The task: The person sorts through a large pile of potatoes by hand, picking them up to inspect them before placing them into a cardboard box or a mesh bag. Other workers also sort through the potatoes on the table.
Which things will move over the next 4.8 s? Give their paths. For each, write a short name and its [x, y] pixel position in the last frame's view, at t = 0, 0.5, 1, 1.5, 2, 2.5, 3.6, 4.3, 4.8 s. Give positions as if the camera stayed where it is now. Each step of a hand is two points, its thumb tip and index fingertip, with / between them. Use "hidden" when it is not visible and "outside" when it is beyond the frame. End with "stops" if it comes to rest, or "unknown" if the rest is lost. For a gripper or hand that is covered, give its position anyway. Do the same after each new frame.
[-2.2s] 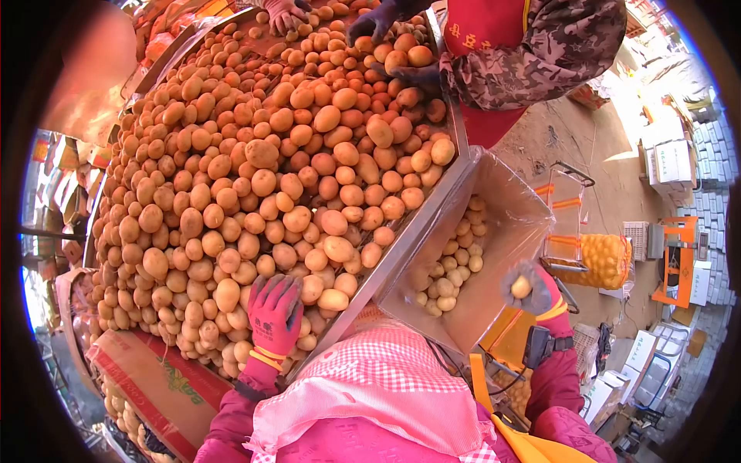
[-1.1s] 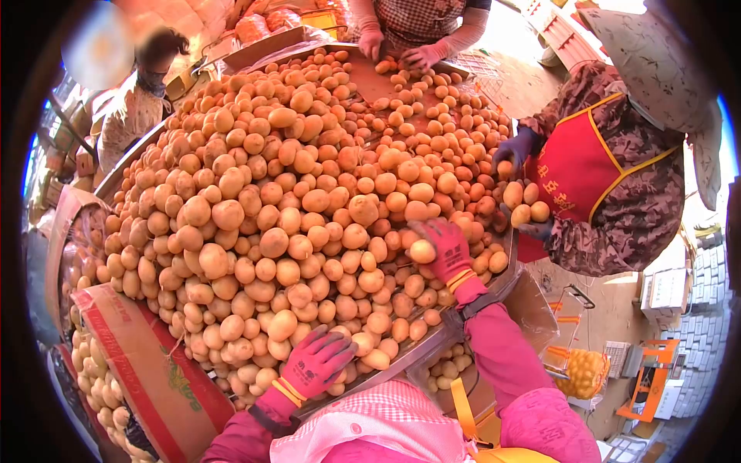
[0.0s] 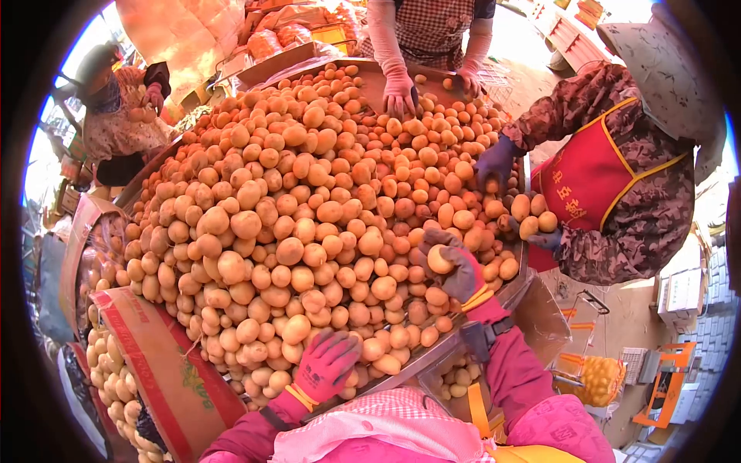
pale round potato: hidden hidden hidden hidden hidden hidden [359, 312] [324, 279] [368, 308]
left hand: [350, 365]/[358, 344] [334, 294]/[333, 267] [385, 237]/[385, 211] [388, 280]/[388, 244] [341, 301]/[325, 261] [323, 335]/[303, 298] [364, 337]/[350, 298] [343, 315]/[325, 283] [363, 309]/[367, 288]
right hand: [442, 246]/[428, 240] [476, 334]/[494, 310] [433, 312]/[450, 278] [433, 313]/[450, 279] [432, 315]/[448, 283] [434, 314]/[450, 285] [356, 326]/[360, 300] [424, 266]/[438, 242] [377, 334]/[368, 293]

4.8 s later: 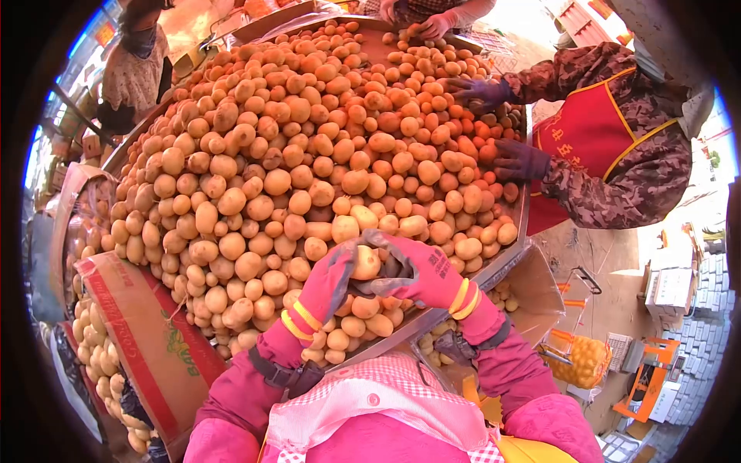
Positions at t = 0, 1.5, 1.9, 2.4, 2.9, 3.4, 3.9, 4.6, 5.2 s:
pale round potato: [365, 263] [381, 285] hidden hidden hidden hidden hidden hidden hidden
blemished yellow potato: hidden hidden [352, 183] [314, 257] [358, 298] [346, 275] hidden hidden hidden
left hand: [358, 263]/[363, 242] [388, 301]/[380, 264] [326, 275]/[306, 239] [323, 274]/[311, 234] [359, 316]/[358, 273] [334, 277]/[356, 275] [336, 298]/[346, 293] [303, 282]/[308, 277] [303, 277]/[308, 266]
right hand: [373, 291]/[365, 245] [396, 275]/[390, 271] [344, 206]/[362, 187] [317, 282]/[318, 243] [362, 292]/[357, 276] [354, 302]/[358, 268] [362, 300]/[365, 264] [278, 169]/[291, 139] [257, 169]/[265, 149]

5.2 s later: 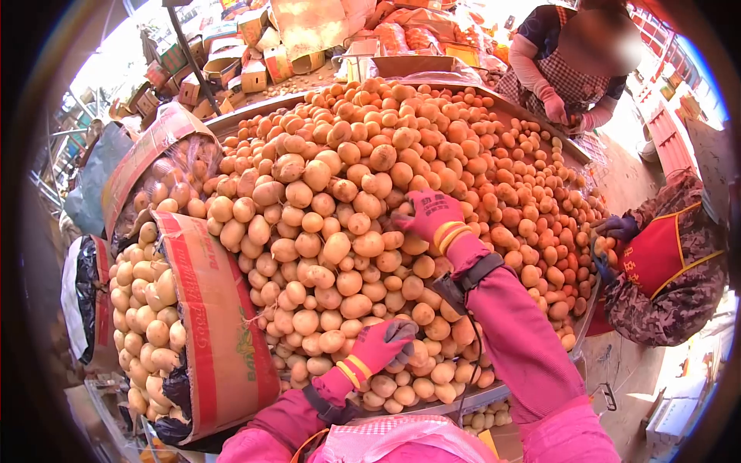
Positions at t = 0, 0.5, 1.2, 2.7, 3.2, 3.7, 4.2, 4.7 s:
handful of potatoes: hidden [541, 433] [557, 382] [526, 423] outside hidden hidden hidden
left hand: [412, 335]/[416, 326] [352, 128]/[345, 109] [423, 154]/[425, 132] [516, 371]/[533, 354] [439, 339]/[450, 324] [442, 348]/[453, 331] [406, 354]/[416, 332] [408, 351]/[411, 328]
right hand: [399, 222]/[408, 204] [564, 417]/[542, 415] [587, 373]/[570, 345] [545, 418]/[542, 400] outside outside [509, 374]/[527, 356] [513, 300]/[523, 277]

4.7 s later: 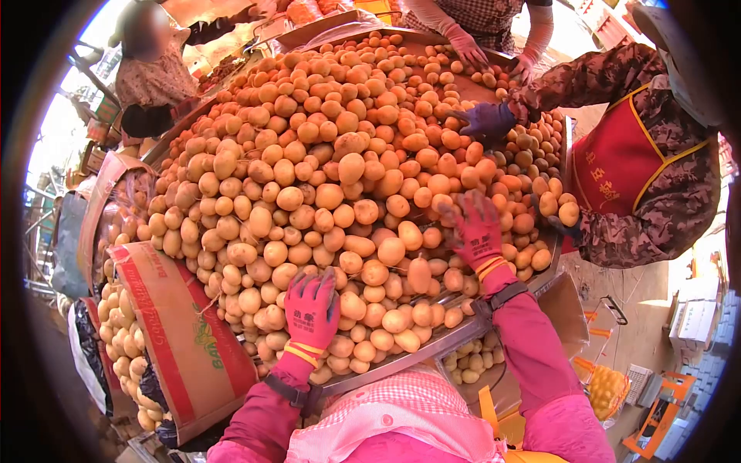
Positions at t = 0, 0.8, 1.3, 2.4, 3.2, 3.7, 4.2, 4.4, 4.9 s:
round yellow potato: hidden [405, 304] [363, 326] hidden hidden hidden hidden hidden hidden
oblong tan potato: [419, 274] [419, 274] [419, 274] [419, 274] [367, 313] [421, 327] [608, 353] hidden hidden
left hand: [337, 303]/[333, 278] [349, 327]/[350, 299] [349, 329]/[364, 297] [343, 308]/[340, 284] [368, 340]/[381, 309] [389, 367]/[403, 334] [304, 319]/[300, 295] [319, 321]/[318, 299] [306, 342]/[305, 322]
right hand: [448, 224]/[452, 195] [398, 323]/[394, 280] [374, 331]/[383, 325] [450, 305]/[464, 287] [389, 321]/[380, 304] [448, 319]/[417, 311] [585, 370]/[576, 356] [556, 333]/[546, 322] [433, 250]/[444, 238]

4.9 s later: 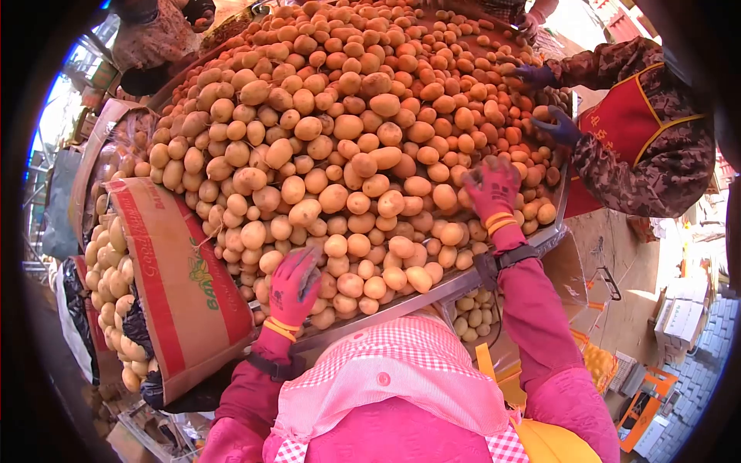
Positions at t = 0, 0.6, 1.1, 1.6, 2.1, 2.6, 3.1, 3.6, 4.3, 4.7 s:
large yellow potato: hidden hidden hidden hidden [329, 200] [329, 210] [302, 204] [347, 224] [389, 272] [389, 253]
smooth golden potato: hidden hidden hidden hidden hidden hidden [343, 140] [393, 266] [406, 318] [411, 300]
left hand: [314, 277]/[315, 252] [290, 297]/[274, 272] [292, 306]/[276, 280] [289, 306]/[274, 279] [295, 303]/[285, 277] [308, 259]/[301, 225] [276, 197]/[303, 177] [345, 220]/[355, 195] [389, 303]/[402, 251] [398, 275]/[396, 223]
right hand: [448, 188]/[459, 177] [425, 179]/[424, 160] [429, 274]/[431, 249] [460, 413]/[464, 407] [364, 223]/[352, 197] [332, 227]/[338, 213] [340, 146]/[343, 125] [400, 216]/[365, 225] [407, 280]/[370, 264] [412, 244]/[382, 232]

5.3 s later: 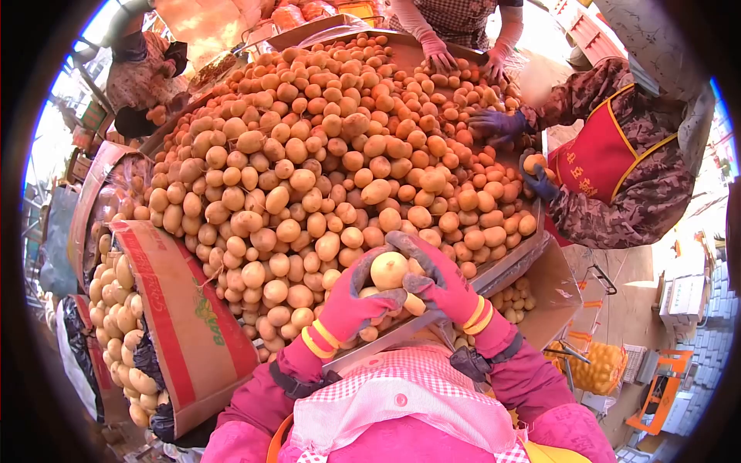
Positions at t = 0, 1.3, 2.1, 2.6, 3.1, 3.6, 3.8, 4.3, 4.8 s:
large yellow potato: [389, 270] [352, 289] [363, 283] [348, 282] [528, 257] hidden hidden hidden hidden
smooth golden potato: [413, 303] [404, 285] [391, 312] [403, 312] [519, 286] hidden hidden hidden hidden
pale oval potato: hidden hidden hidden hidden hidden [370, 190] [374, 190] [367, 246] [402, 295]
left hand: [398, 294]/[398, 256] [396, 308]/[345, 228] [374, 303]/[367, 258] [367, 287]/[370, 265] [367, 276]/[379, 264] [299, 272]/[307, 262] [303, 270]/[298, 256] [368, 266]/[364, 252] [417, 324]/[417, 263]
right hand: [405, 279]/[396, 233] [404, 251]/[378, 266] [374, 291]/[378, 292] [388, 280]/[366, 287] [531, 258]/[529, 248] [380, 204]/[381, 176] [377, 195]/[377, 183] [460, 230]/[438, 225] [426, 280]/[404, 281]

